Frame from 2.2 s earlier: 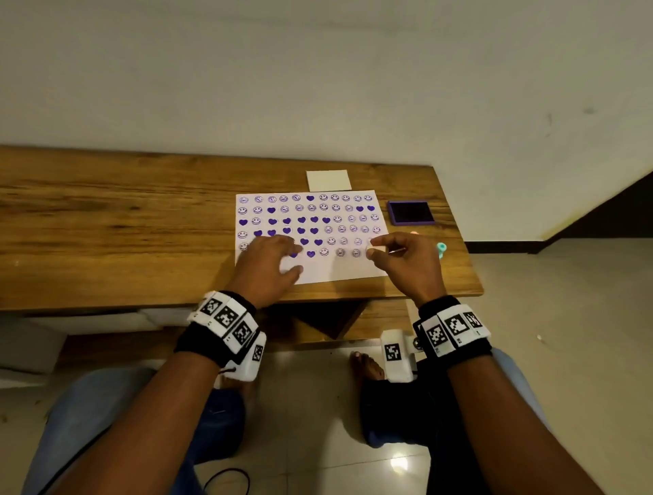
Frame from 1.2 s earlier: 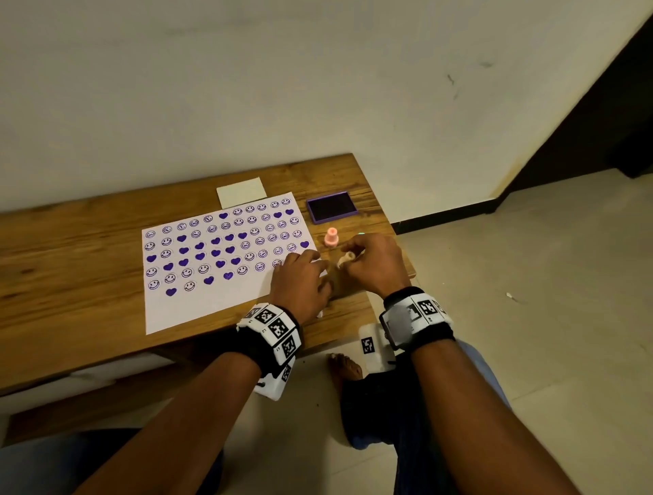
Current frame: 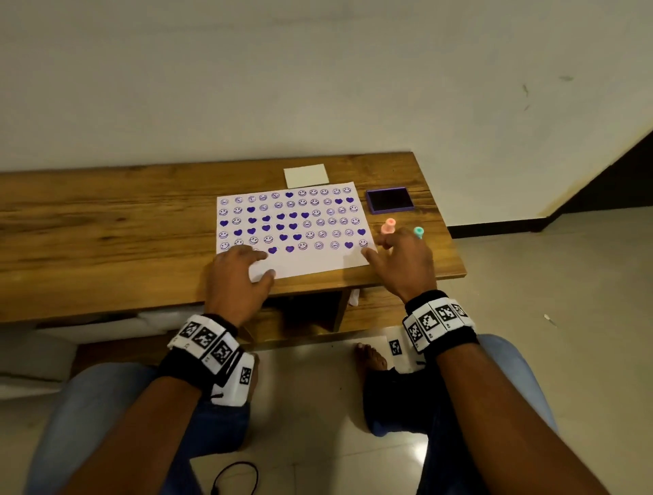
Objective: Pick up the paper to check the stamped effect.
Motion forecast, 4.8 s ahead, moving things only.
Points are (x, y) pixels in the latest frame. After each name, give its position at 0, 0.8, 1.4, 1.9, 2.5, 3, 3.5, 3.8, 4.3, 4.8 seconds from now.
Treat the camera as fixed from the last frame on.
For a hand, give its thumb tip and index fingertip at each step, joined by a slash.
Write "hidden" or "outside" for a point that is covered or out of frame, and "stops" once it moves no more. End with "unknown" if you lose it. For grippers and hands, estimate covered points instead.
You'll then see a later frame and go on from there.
white paper sheet with purple stamped patterns: (294, 231) (286, 227) (295, 234) (315, 168) (323, 177) (308, 166) (303, 168) stops
left hand: (273, 272)/(265, 255) (247, 266)/(216, 237) (243, 270)/(215, 239) (250, 265)/(221, 237) (257, 269)/(229, 236) (256, 268)/(224, 231) stops
right hand: (364, 248)/(378, 240) (320, 233)/(345, 237) (356, 222)/(353, 222) (391, 176)/(389, 176) (398, 184)/(393, 181) (386, 181)/(381, 174) (382, 182)/(377, 176) stops

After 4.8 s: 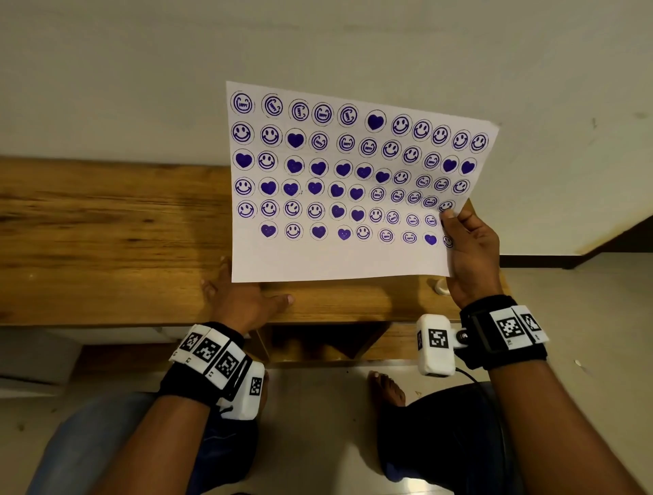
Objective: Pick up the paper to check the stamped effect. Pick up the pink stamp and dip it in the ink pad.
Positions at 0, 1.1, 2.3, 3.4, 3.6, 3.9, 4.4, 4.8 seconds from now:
white paper sheet with purple stamped patterns: (355, 190) (353, 220) (321, 257) stops
beige stamp: (442, 286) (442, 286) (442, 286) (469, 260) (472, 255) (508, 242) (486, 248) (476, 248)
small round beige stamp cap: hidden hidden hidden (450, 259) (459, 261) (454, 251) (447, 272) (442, 286)
left hand: (290, 291)/(256, 249) (219, 261)/(226, 241) (280, 277)/(263, 246) (468, 270)/(460, 245) (471, 263)/(460, 247) (468, 258)/(460, 248) (448, 291)/(452, 274) (442, 289)/(445, 278)
right hand: (444, 215)/(437, 208) (437, 229)/(435, 227) (435, 250)/(446, 252) (466, 259)/(460, 251) (475, 252)/(472, 244) (506, 240)/(508, 232) (487, 239)/(489, 233) (476, 245)/(480, 237)

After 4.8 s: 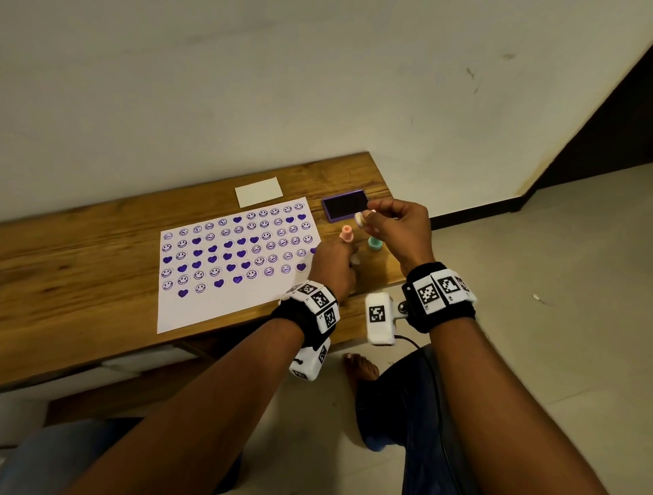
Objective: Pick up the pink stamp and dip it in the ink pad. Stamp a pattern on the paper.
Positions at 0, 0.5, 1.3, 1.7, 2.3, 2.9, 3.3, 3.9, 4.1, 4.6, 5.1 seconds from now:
beige stamp: (362, 217) (365, 215) (347, 214) (340, 186) (338, 202) (324, 181) (287, 227) (241, 257) (211, 278) (191, 291) (189, 284)
left hand: (352, 262)/(355, 251) (336, 259)/(334, 245) (257, 280)/(255, 263) (257, 274)/(256, 258) (249, 279)/(247, 263) (191, 280)/(190, 257) (190, 301)/(180, 263) (189, 295)/(172, 256) (180, 314)/(165, 261) (189, 325)/(178, 268) (187, 323)/(178, 267)
right hand: (364, 215)/(369, 205) (374, 215)/(367, 210) (351, 212)/(342, 208) (334, 193)/(334, 187) (333, 204)/(331, 201) (320, 187)/(318, 180) (279, 232)/(279, 223) (228, 264)/(229, 254) (195, 286)/(198, 276) (175, 299)/(182, 297) (166, 291)/(177, 280)

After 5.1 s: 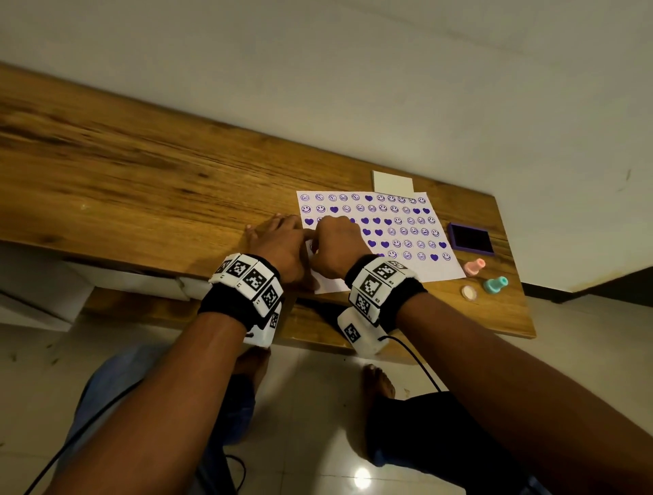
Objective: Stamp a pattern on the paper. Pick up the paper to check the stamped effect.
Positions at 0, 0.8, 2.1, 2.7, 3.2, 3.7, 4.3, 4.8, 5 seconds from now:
beige stamp: (326, 249) (332, 238) (511, 278) (523, 282) (507, 277) (504, 279) (511, 282) (494, 293) (491, 293)
small round beige stamp cap: (468, 293) (468, 293) (468, 293) (471, 292) (474, 280) (483, 279) (489, 279) hidden hidden
left hand: (318, 286)/(320, 229) (317, 286)/(314, 231) (464, 305)/(465, 281) (480, 301)/(479, 287) (484, 291)/(484, 272) (493, 292)/(495, 270) (494, 292)/(501, 271) (459, 305)/(458, 288) (416, 290)/(417, 273)
right hand: (307, 247)/(318, 240) (326, 242)/(332, 234) (496, 275)/(504, 270) (512, 281)/(520, 275) (498, 275)/(503, 268) (498, 277)/(500, 272) (501, 282)/(508, 275) (490, 292)/(492, 286) (487, 292)/(491, 285)

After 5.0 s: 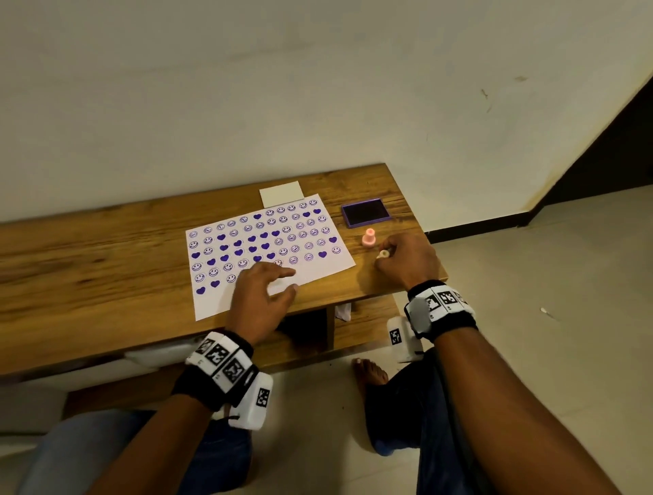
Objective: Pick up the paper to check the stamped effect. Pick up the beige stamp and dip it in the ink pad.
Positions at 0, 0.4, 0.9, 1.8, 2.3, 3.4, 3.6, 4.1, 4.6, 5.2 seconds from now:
white paper sheet with purple stamped patterns: (266, 254) (266, 254) (266, 254) (271, 250) (275, 228) (286, 224) (290, 236) (281, 191) stops
left hand: (296, 284)/(295, 268) (215, 284)/(196, 268) (220, 291)/(192, 268) (219, 296)/(196, 268) (208, 284)/(177, 266) (234, 301)/(201, 270) (233, 300)/(196, 269) (232, 300)/(200, 269) (232, 299)/(196, 266) (232, 297)/(192, 262)
right hand: (378, 256)/(382, 247) (332, 248)/(347, 241) (306, 253)/(338, 258) (320, 224)/(333, 219) (334, 216)/(331, 215) (352, 211)/(347, 209) (349, 217)/(343, 214) (354, 199)/(349, 189) (355, 199)/(350, 189) (357, 198)/(354, 190)

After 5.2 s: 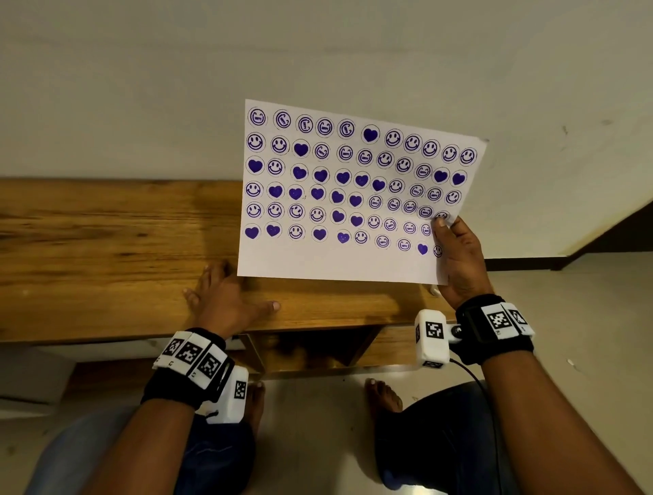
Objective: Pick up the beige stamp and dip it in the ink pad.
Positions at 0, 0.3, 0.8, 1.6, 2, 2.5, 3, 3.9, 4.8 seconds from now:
white paper sheet with purple stamped patterns: (355, 196) (353, 199) (335, 246) (325, 266) (318, 268) stops
beige stamp: (435, 290) (435, 290) (435, 290) (435, 290) (435, 290) (435, 290) (435, 290) (445, 270) (483, 246)
small round beige stamp cap: hidden hidden hidden hidden hidden (443, 290) (443, 290) (446, 274) (442, 289)
left hand: (279, 300)/(242, 255) (279, 300)/(241, 256) (232, 293)/(229, 260) (261, 306)/(244, 261) (261, 307)/(243, 262) (259, 293)/(244, 259) (375, 305)/(377, 285) (453, 278)/(444, 262) (445, 293)/(447, 283)
right hand: (438, 220)/(430, 210) (437, 221)/(427, 211) (403, 243)/(399, 238) (397, 249)/(405, 241) (377, 272)/(377, 266) (371, 282)/(368, 276) (438, 254)/(442, 247) (458, 265)/(456, 265) (496, 249)/(486, 239)

